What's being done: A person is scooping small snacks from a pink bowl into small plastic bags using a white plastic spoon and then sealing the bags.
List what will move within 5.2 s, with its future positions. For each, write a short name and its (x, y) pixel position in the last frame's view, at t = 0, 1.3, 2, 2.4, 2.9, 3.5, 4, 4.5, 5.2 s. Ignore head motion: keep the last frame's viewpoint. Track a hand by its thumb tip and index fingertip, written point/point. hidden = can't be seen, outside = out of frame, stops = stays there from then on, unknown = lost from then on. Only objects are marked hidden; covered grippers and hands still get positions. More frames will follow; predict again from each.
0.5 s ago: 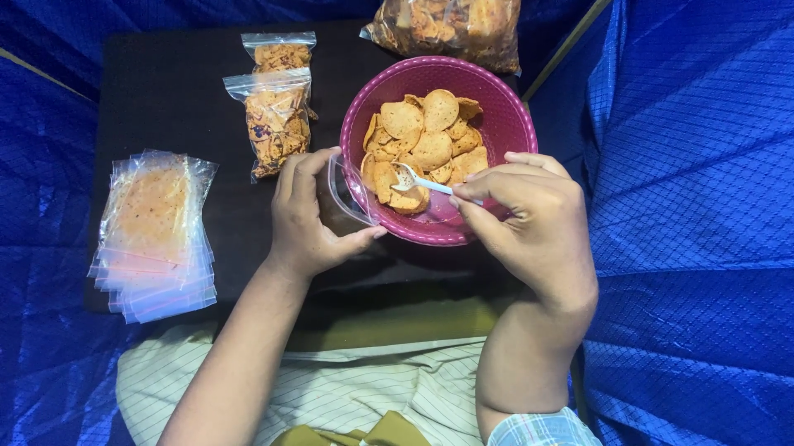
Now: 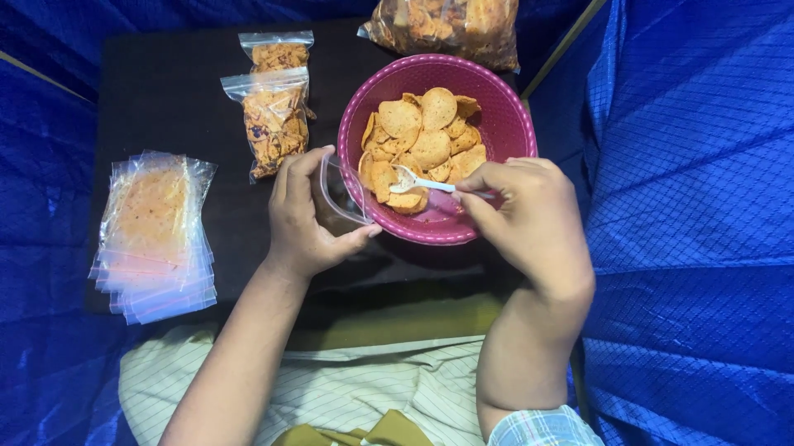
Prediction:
small clear zip bag: (341, 198) (343, 193) (339, 192) (340, 196) (336, 197) (336, 195) (333, 194) (331, 192) (326, 188)
round orange cracker: hidden hidden hidden hidden (390, 187) (383, 184) (378, 183) (375, 179) (374, 178)
left hand: (385, 229)/(333, 150) (384, 226)/(327, 142) (383, 228)/(320, 138) (382, 231)/(324, 149) (382, 229)/(326, 154) (381, 224)/(325, 151) (378, 225)/(324, 151) (376, 221)/(320, 148) (374, 218)/(315, 143)
right hand: (469, 201)/(469, 195) (468, 191)/(457, 187) (462, 191)/(451, 185) (467, 195)/(455, 191) (464, 191)/(454, 187) (461, 183)/(451, 178) (463, 182)/(453, 180) (460, 179)/(451, 177) (446, 183)/(444, 174)

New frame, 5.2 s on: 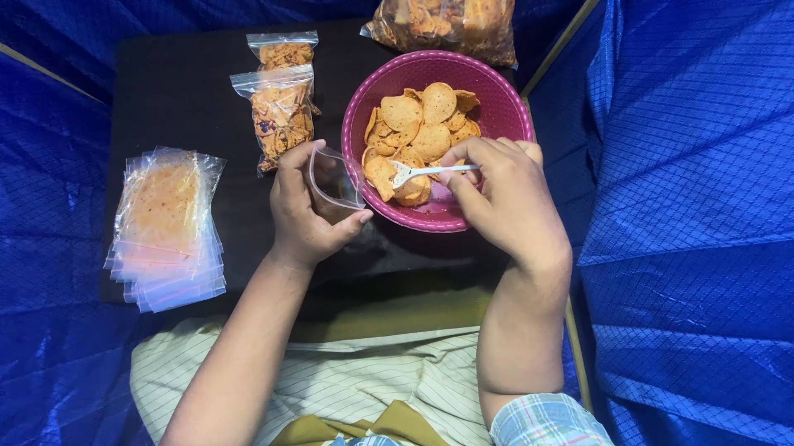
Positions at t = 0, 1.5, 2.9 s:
white plastic spoon: (427, 171) (443, 156) (431, 162)
round orange cracker: (380, 176) (387, 149) (374, 150)
left hand: (379, 215)/(322, 143) (382, 221)/(336, 151) (378, 216)/(339, 149)
right hand: (450, 181)/(448, 171) (459, 164)/(466, 158) (456, 173)/(458, 165)

